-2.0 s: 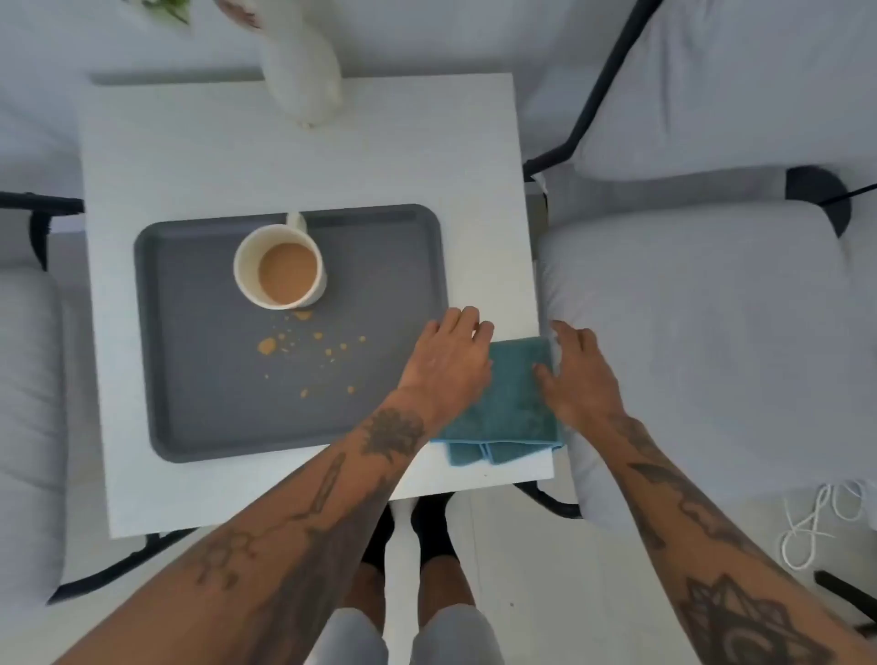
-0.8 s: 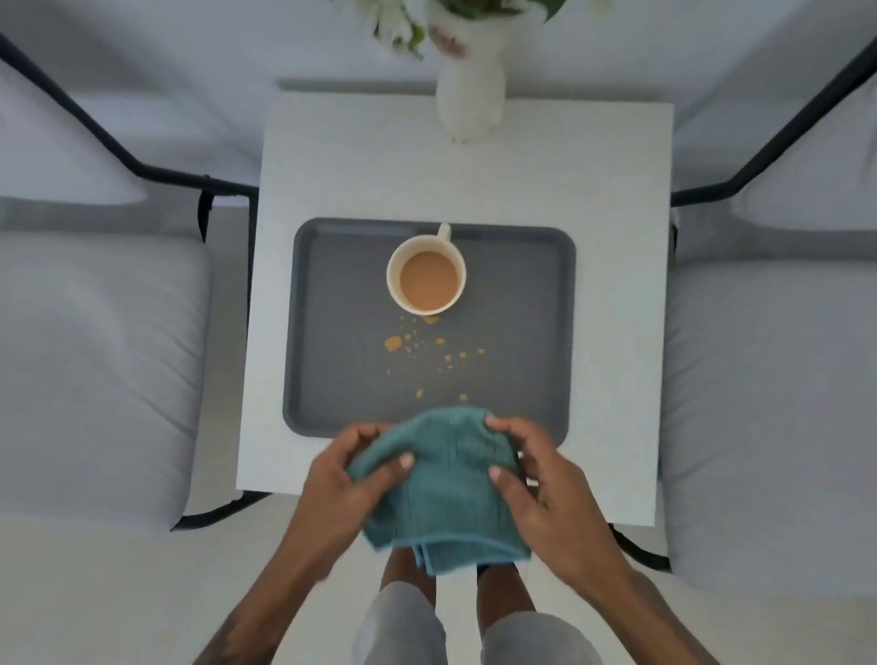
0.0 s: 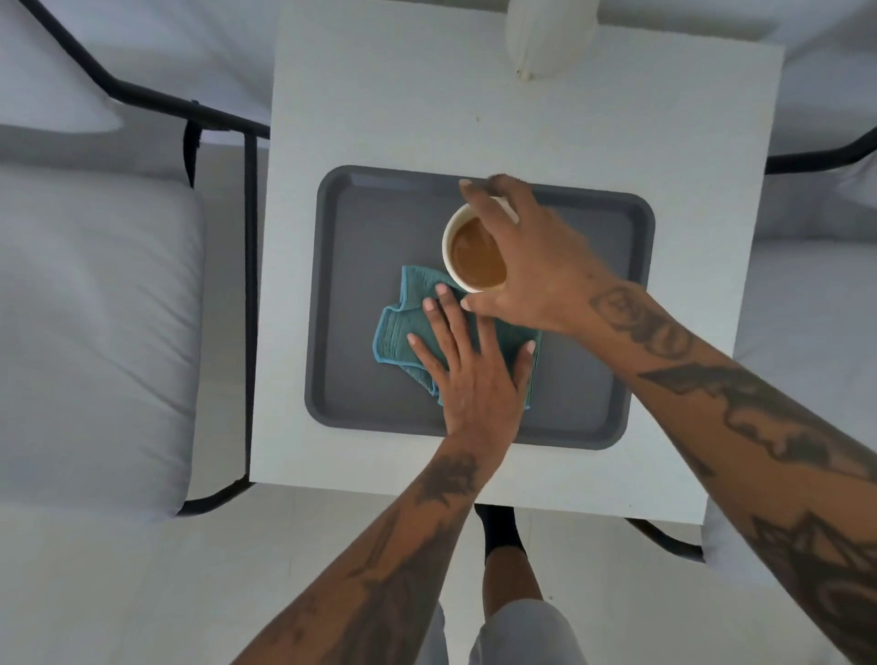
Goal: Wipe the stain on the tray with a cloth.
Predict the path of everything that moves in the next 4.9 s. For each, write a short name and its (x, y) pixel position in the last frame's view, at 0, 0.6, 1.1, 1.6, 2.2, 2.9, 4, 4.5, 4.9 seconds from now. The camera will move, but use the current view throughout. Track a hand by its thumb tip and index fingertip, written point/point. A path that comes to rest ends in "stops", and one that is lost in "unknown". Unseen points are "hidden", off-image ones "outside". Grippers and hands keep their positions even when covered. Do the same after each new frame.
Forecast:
teal cloth: (445, 336) (484, 295) (468, 300) (467, 301) (474, 366) (471, 364) (366, 386) (532, 415) (582, 351)
gray tray: (477, 307) (506, 281) (502, 278) (504, 279) (483, 337) (480, 338) (478, 332) (477, 335) (485, 332)
white cup of coffee: (481, 247) (545, 203) (522, 298) (523, 291) (565, 256) (551, 271) stops
left hand: (527, 343)/(473, 302) (531, 343)/(509, 274) (487, 346)/(443, 277) (488, 346)/(440, 283) (523, 385)/(483, 316) (524, 384)/(503, 328) (395, 402)/(381, 355) (565, 442)/(554, 394) (610, 366)/(606, 322)
right hand: (467, 306)/(466, 186) (533, 267)/(521, 139) (509, 353)/(496, 252) (490, 332)/(523, 242) (558, 305)/(556, 193) (591, 395)/(599, 380) (604, 396)/(602, 388) (635, 380)/(652, 359) (643, 376)/(641, 367)

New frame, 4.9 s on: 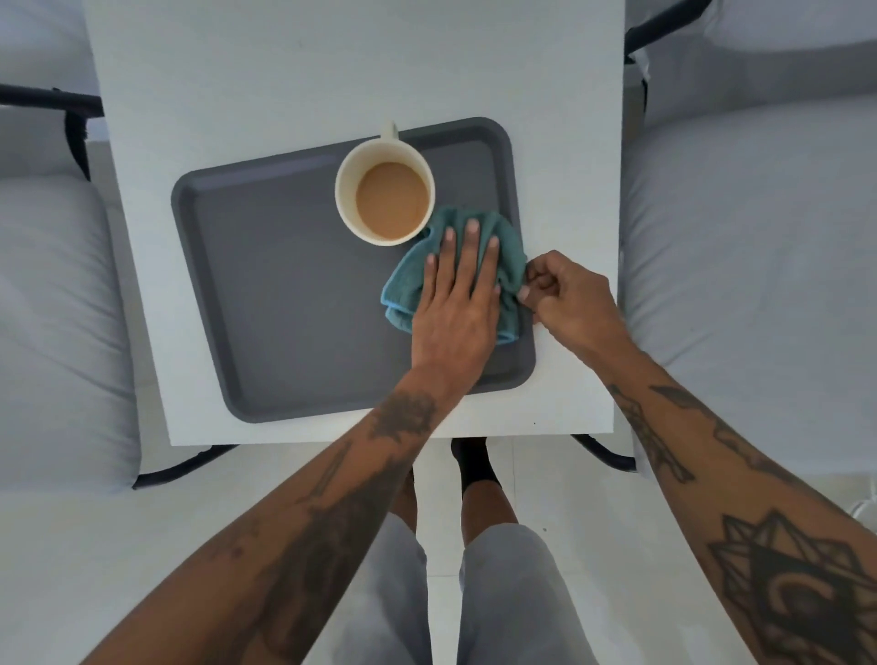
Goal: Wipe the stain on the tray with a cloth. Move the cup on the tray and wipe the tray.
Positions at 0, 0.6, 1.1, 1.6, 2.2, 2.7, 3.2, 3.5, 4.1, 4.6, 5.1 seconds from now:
teal cloth: (459, 274) (463, 275) (255, 370) (198, 347) (330, 488) (504, 443) (531, 351) stops
gray tray: (359, 270) (362, 270) (361, 270) (317, 267) (287, 272) stops
white cup of coffee: (385, 191) (385, 191) (385, 191) (385, 191) (385, 191) (385, 191) (385, 191) (351, 202) (256, 187) (156, 118) (199, 197)
left hand: (488, 285)/(482, 240) (483, 308)/(479, 265) (273, 387)/(260, 344) (208, 363)/(193, 324) (286, 435)/(342, 459) (473, 424)/(470, 388) (322, 382)/(255, 329) (355, 378)/(288, 341) (231, 345)/(187, 310) (238, 335)/(200, 287) (177, 300)/(170, 271)
right hand: (526, 290)/(523, 281) (533, 290)/(526, 280) (528, 292)/(527, 287) (473, 315)/(472, 312) (314, 495)/(333, 427) (591, 455)/(556, 449) (414, 267)/(448, 164) (304, 270)/(311, 130) (210, 243)/(192, 120) (110, 192)/(65, 50) (164, 251)/(126, 143)

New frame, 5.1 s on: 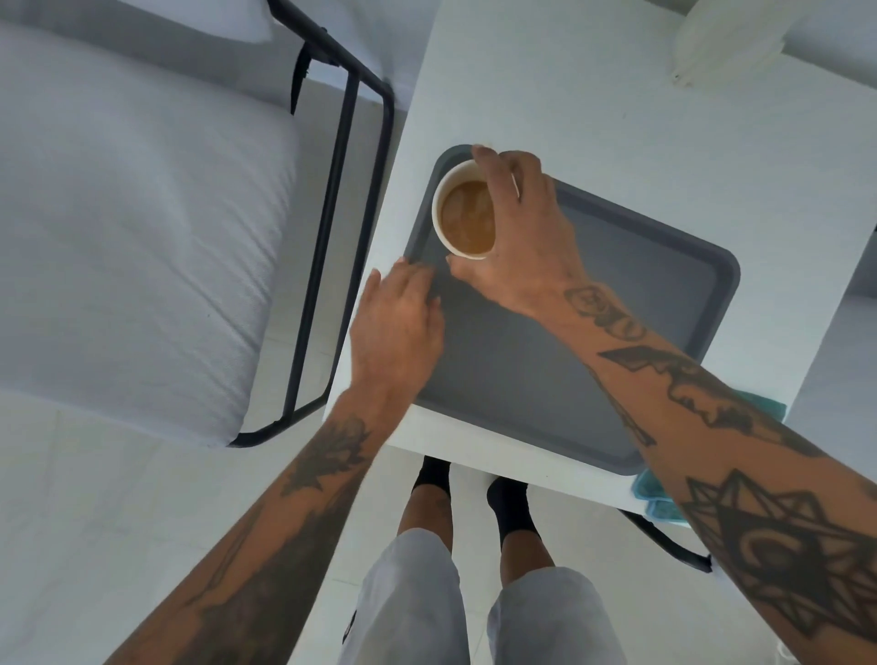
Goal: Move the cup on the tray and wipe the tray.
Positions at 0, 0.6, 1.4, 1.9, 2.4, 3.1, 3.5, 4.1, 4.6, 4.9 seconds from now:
teal cloth: (706, 455) (706, 455) (706, 455) (706, 455) (706, 455) (732, 442) (610, 348) (577, 353) (482, 361) (547, 385)
white cup of coffee: (476, 210) (591, 274) (587, 263) (504, 205) (505, 204) (498, 201) stops
left hand: (428, 300)/(423, 267) (519, 301)/(508, 219) (553, 315)/(577, 220) (479, 254)/(501, 162) (493, 254)/(507, 156) (492, 386)/(474, 305) (490, 389)/(474, 304) (496, 385)/(476, 300) (456, 324)/(473, 281) (471, 350)/(482, 289)
right hand: (455, 257)/(478, 151) (556, 314)/(619, 221) (584, 322)/(638, 234) (502, 262)/(548, 169) (496, 256)/(542, 167) (755, 447)/(760, 429) (600, 338)/(627, 306) (529, 362)/(546, 313) (416, 386)/(412, 346) (531, 435)/(511, 385)

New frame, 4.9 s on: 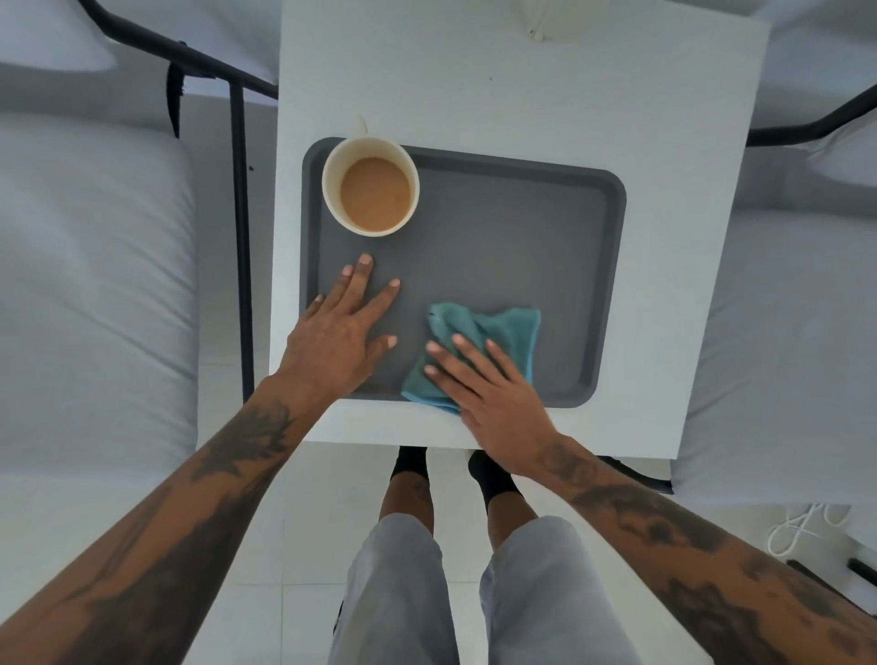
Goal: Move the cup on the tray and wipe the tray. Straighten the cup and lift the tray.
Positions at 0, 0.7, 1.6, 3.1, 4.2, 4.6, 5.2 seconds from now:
teal cloth: (477, 354) (591, 425) (686, 380) stops
gray tray: (459, 273) (459, 273) (459, 273) (459, 273) (459, 286) (528, 250) hidden
white cup of coffee: (370, 185) (370, 185) (370, 185) (491, 278) (477, 279) (551, 201) hidden
left hand: (392, 335)/(391, 275) (518, 365)/(485, 327) (409, 309)/(394, 288) (496, 331)/(484, 235) (362, 310)/(329, 240) (281, 293)/(172, 99) unknown
right hand: (469, 404)/(440, 361) (619, 411)/(597, 386) (641, 296)/(649, 253) (492, 328)/(519, 241) (578, 306)/(593, 268) (843, 245)/outside unknown

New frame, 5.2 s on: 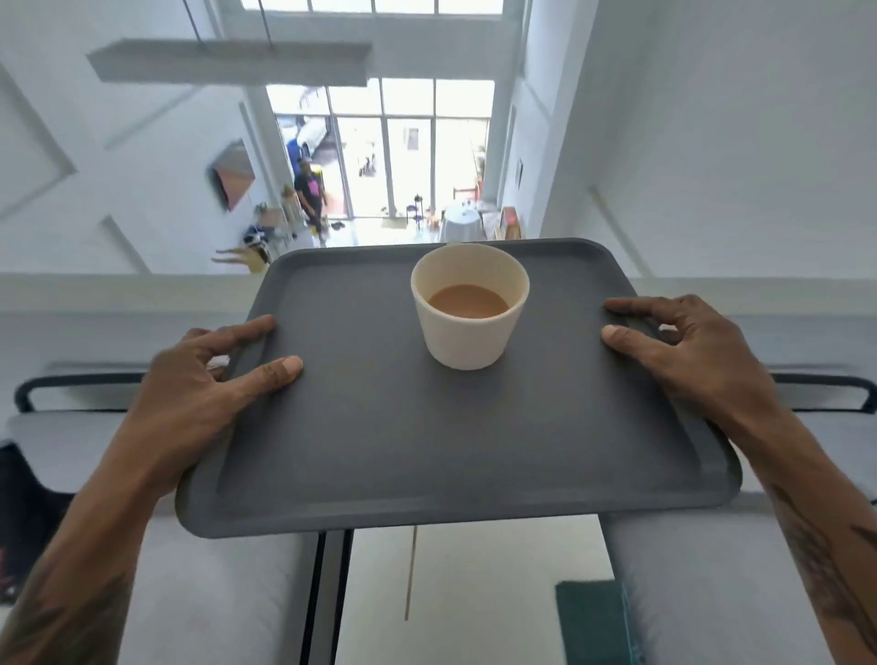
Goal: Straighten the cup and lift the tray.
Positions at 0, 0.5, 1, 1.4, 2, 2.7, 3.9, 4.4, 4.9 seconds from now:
gray tray: (452, 384) (420, 371) outside hidden hidden hidden hidden hidden hidden
white cup of coffee: (469, 304) (407, 268) outside hidden hidden hidden hidden hidden hidden
left hand: (298, 358)/(275, 311) (169, 410)/(128, 354) unknown
right hand: (607, 324)/(604, 295) (581, 257)/(570, 228) (171, 492)/(135, 430) unknown

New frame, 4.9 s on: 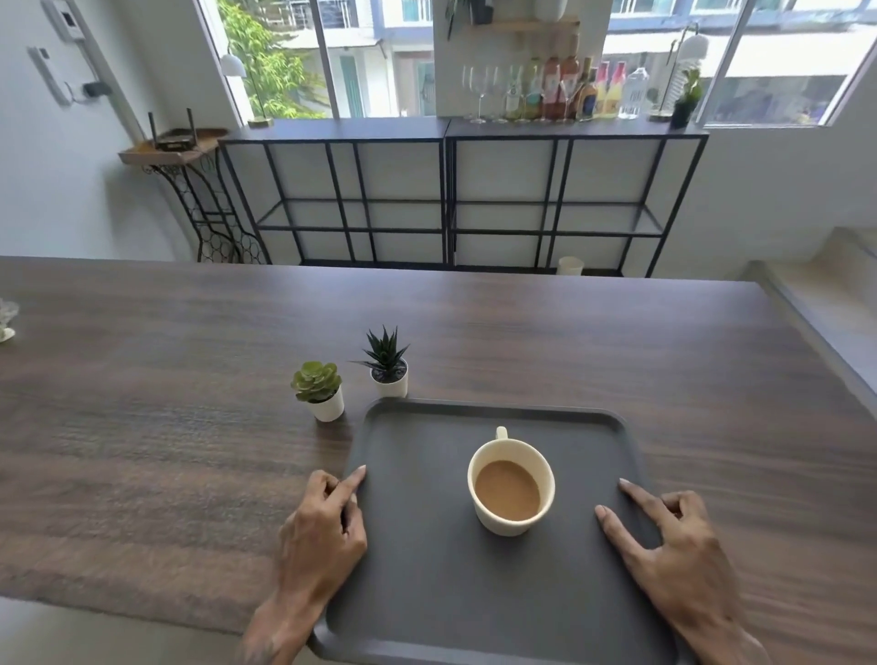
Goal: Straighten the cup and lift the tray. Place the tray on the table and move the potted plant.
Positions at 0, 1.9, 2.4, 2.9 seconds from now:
gray tray: (500, 535) (504, 508) stops
light green succulent in white pot: (319, 391) (315, 367) (497, 321) (742, 259)
dark spiky plant in white pot: (388, 366) (392, 325) (666, 161) outside
left hand: (351, 504)/(362, 472) (341, 378)/(319, 360) unknown
right hand: (602, 520)/(622, 488) (383, 340)/(409, 320) (630, 188)/(658, 171) outside

